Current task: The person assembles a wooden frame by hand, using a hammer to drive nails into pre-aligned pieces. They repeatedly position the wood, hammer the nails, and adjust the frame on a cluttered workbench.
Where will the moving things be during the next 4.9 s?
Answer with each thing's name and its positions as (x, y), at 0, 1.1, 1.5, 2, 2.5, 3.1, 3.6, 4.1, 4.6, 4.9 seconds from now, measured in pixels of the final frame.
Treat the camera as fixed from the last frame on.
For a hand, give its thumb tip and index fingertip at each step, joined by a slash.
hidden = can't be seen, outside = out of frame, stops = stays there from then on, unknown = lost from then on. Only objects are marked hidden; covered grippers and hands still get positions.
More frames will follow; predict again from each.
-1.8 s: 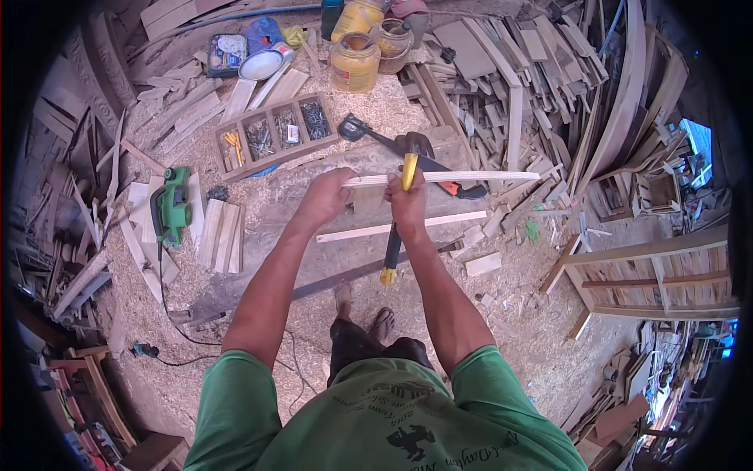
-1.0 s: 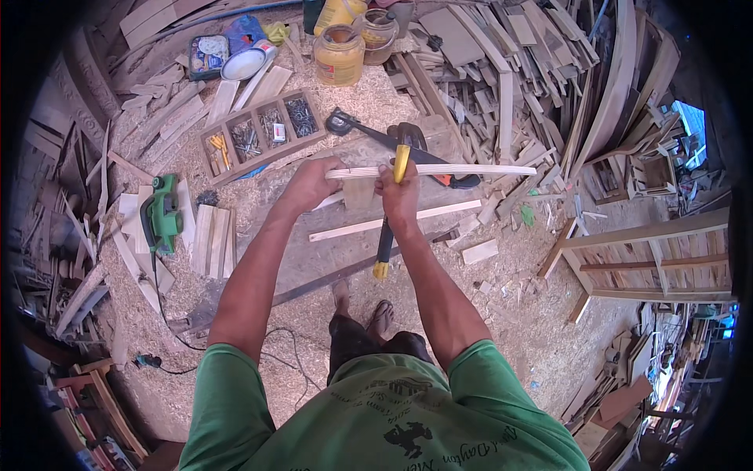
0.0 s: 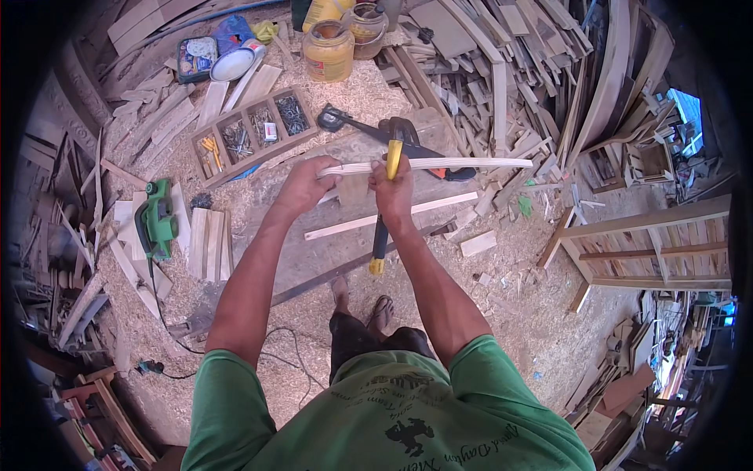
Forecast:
claw hammer with yellow and black handle: (388, 192) (437, 135) (387, 144) (448, 153) (477, 177) (383, 202) (390, 202) (394, 195) (403, 203) (394, 199)
long thin wooden strip: (427, 162) (423, 167) (421, 167) (420, 169) (427, 168) (429, 167) (431, 164) (427, 164) (411, 163) (398, 166)
left hand: (339, 182)/(340, 170) (339, 186)/(342, 170) (336, 187)/(341, 169) (339, 188)/(343, 170) (341, 188)/(344, 171) (344, 187)/(346, 172) (343, 184)/(343, 170) (347, 190)/(345, 176) (328, 196)/(327, 181) (303, 153)/(303, 151)
right hand: (375, 162)/(383, 159) (394, 163)/(399, 111) (379, 177)/(377, 132) (390, 182)/(402, 138) (406, 188)/(421, 151) (394, 210)/(390, 179) (393, 205)/(384, 169) (390, 200)/(384, 160) (382, 187)/(399, 164) (376, 193)/(392, 175)

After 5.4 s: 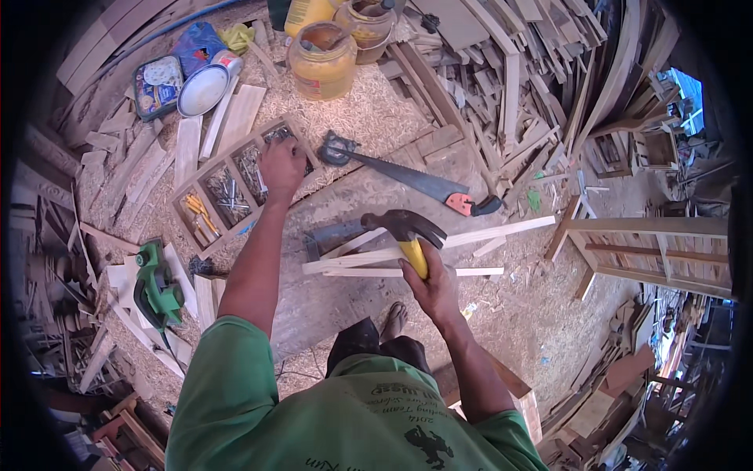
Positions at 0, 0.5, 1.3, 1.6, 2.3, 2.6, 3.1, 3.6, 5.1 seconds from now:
claw hammer with yellow and black handle: (421, 266) (407, 252) (406, 251) (420, 290) (406, 285) (412, 283) (428, 300) (414, 281) (531, 327)
long thin wooden strip: (435, 244) (435, 244) (463, 247) (460, 248) (455, 241) (457, 237) (459, 247) (455, 243) (444, 233)
left hand: (297, 149)/(295, 145) (267, 148)/(269, 145) (347, 254)/(347, 250) (350, 255)/(351, 248) (351, 251)/(353, 245) (354, 253)/(353, 244) (360, 255)/(358, 252) (359, 256)/(356, 251) (362, 256)/(351, 247)
right hand: (402, 266)/(418, 240) (398, 256)/(407, 233) (399, 263)/(407, 232) (416, 313)/(431, 271) (415, 314)/(406, 278) (418, 306)/(413, 272) (425, 332)/(425, 302) (417, 305)/(418, 269) (461, 350)/(515, 345)

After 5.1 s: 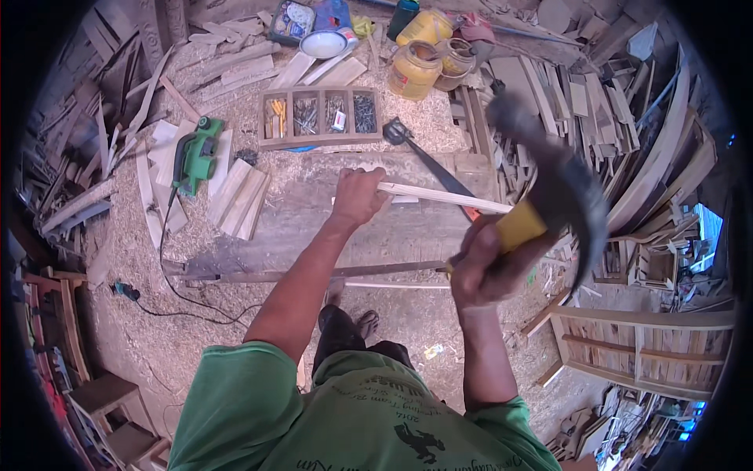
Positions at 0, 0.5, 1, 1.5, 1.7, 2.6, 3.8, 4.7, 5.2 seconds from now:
claw hammer with yellow and black handle: (515, 228) (545, 228) (517, 239) (459, 222) (427, 233) (447, 248) stops
long thin wooden strip: (456, 199) (454, 198) (453, 201) (450, 203) (459, 211) (453, 180) (458, 173) (433, 133) (408, 140)
long thin wooden strip: (402, 285) (402, 285) (402, 285) (402, 285) (402, 285) (402, 285) (479, 302) (645, 280) (655, 261)
short flat wooden block: hidden hidden hidden hidden hidden (383, 206) (372, 205) (361, 183) (356, 185)
left hand: (387, 196)/(382, 184) (386, 196)/(384, 173) (385, 201)/(384, 167) (384, 201)/(384, 166) (386, 204)/(385, 169) (371, 194)/(374, 171) (364, 196)/(362, 171) (362, 154)/(361, 133) (353, 153)/(352, 142)
right hand: (459, 224)/(504, 189) (474, 221)/(503, 183) (456, 225)/(472, 197) (433, 233)/(449, 198) (423, 240)/(434, 207) (432, 281)/(441, 266) (421, 326)/(418, 319) (495, 308)/(481, 285) (497, 304)/(472, 273)

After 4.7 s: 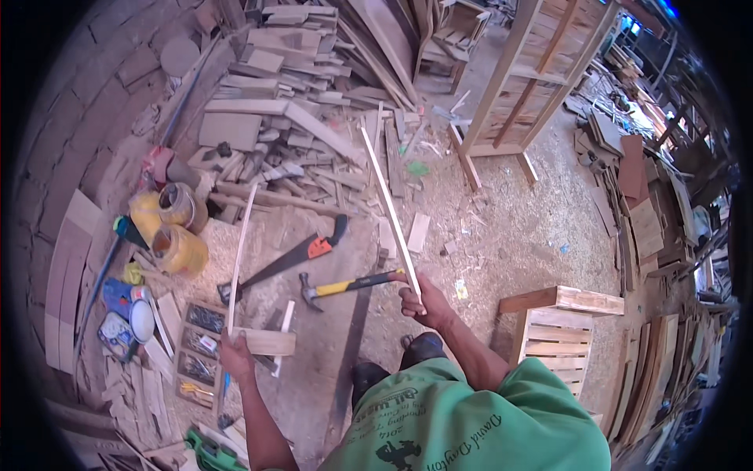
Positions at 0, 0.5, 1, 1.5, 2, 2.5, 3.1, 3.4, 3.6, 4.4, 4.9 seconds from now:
long thin wooden strip: (240, 257) (243, 276) (242, 283) (242, 283) (242, 283) (242, 283) (243, 289) (246, 284) (241, 281) (209, 399) (275, 403)
long thin wooden strip: (393, 218) (384, 241) (335, 249) (323, 254) (300, 262) (299, 285) (305, 295) (306, 292) (304, 305) (112, 365) (230, 422)
short flat wooden block: (267, 343) (271, 341) (256, 343) (256, 343) (256, 343) (256, 343) (258, 347) (255, 351) (249, 356) (133, 379) (244, 381)
left hand: (242, 334)/(224, 327) (241, 333)/(232, 328) (288, 338)/(285, 327) (304, 345)/(304, 337) (283, 347)/(279, 341) (317, 347)/(327, 338) (309, 346)/(314, 339) (295, 355)/(297, 349) (291, 363)/(294, 356) (144, 391)/(136, 390) (247, 379)/(236, 376)
right hand: (419, 268)/(390, 276) (410, 278)/(370, 292) (361, 295)/(347, 297) (326, 300)/(314, 291) (311, 271)/(308, 278) (308, 297)/(313, 304) (254, 282)/(243, 279) (252, 271)/(247, 273) (248, 267)/(241, 268) (261, 337)/(249, 332) (349, 286)/(330, 275)

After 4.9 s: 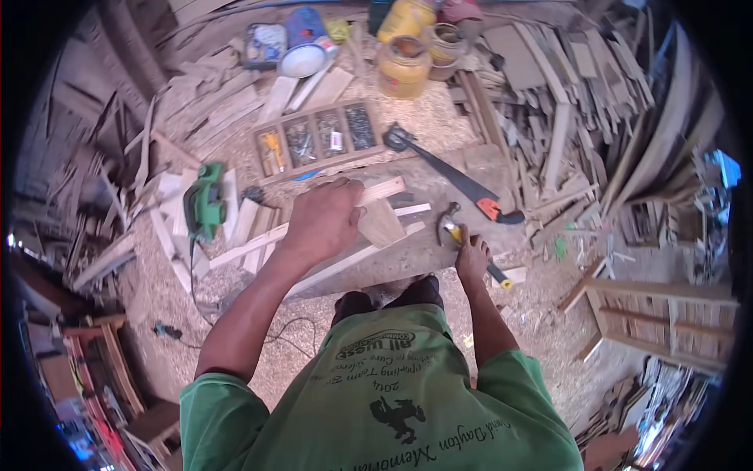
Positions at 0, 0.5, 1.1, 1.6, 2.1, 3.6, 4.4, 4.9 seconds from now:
claw hammer with yellow and black handle: (473, 250) (501, 278) (509, 245) (505, 247) (505, 244) (509, 239) (509, 240) (532, 262)
long thin wooden strip: (353, 258) (355, 262) (386, 263) (380, 266) (375, 262) (395, 255) stops
long thin wooden strip: (304, 224) (363, 219) (386, 241) (378, 241) (374, 245) (388, 233) (385, 234) (394, 237)
short flat wooden block: (380, 223) (448, 233) (474, 243) (470, 242) (465, 239) stops
left hand: (359, 213)/(352, 200) (425, 221)/(426, 210) (446, 235)/(451, 218) (445, 233)/(438, 221) (448, 234)/(443, 222) (370, 125)/(366, 128) (456, 214)/(456, 210) (462, 223)/(466, 217)
right hand: (461, 250)/(463, 227) (484, 248)/(484, 247) (477, 219)/(474, 209) (478, 209)/(475, 204) (479, 214)/(476, 207) (486, 219)/(482, 216) (474, 207)/(469, 205) (502, 229)/(508, 211)

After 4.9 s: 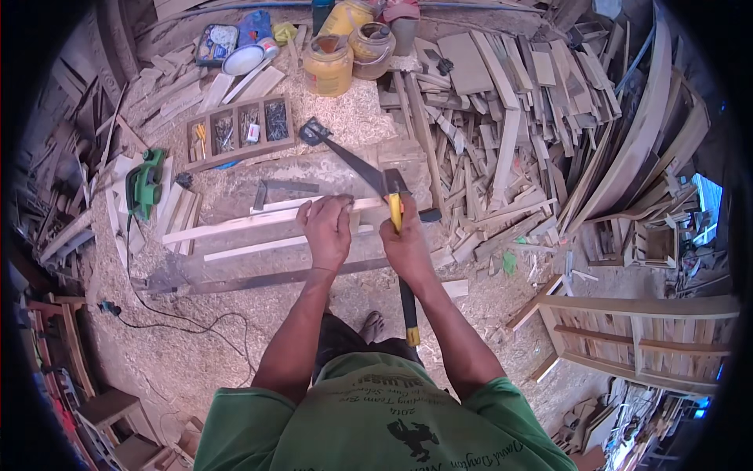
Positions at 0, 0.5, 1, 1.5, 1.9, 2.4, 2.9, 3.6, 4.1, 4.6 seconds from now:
claw hammer with yellow and black handle: (401, 247) (388, 234) (386, 233) (390, 238) (379, 231) (381, 228) (379, 227) (379, 228) (382, 228) (413, 247)
long thin wooden strip: (271, 218) (261, 218) (260, 219) (259, 224) (255, 221) (259, 221) (259, 219) (260, 218) (262, 217) (271, 217)
left hand: (345, 210)/(349, 203) (346, 208)/(349, 201) (346, 205)/(349, 199) (348, 208)/(351, 203) (320, 216)/(319, 203) (329, 216)/(325, 204) (328, 214)/(327, 202) (327, 212)/(326, 199) (341, 212)/(342, 197) (346, 211)/(344, 196)
right hand: (386, 216)/(396, 198) (384, 235)/(382, 203) (382, 229)/(381, 195) (372, 206)/(381, 201) (362, 193)/(367, 194) (366, 195)/(371, 192) (366, 193)/(372, 190) (366, 194)/(372, 190) (367, 194)/(373, 192) (399, 228)/(409, 200)

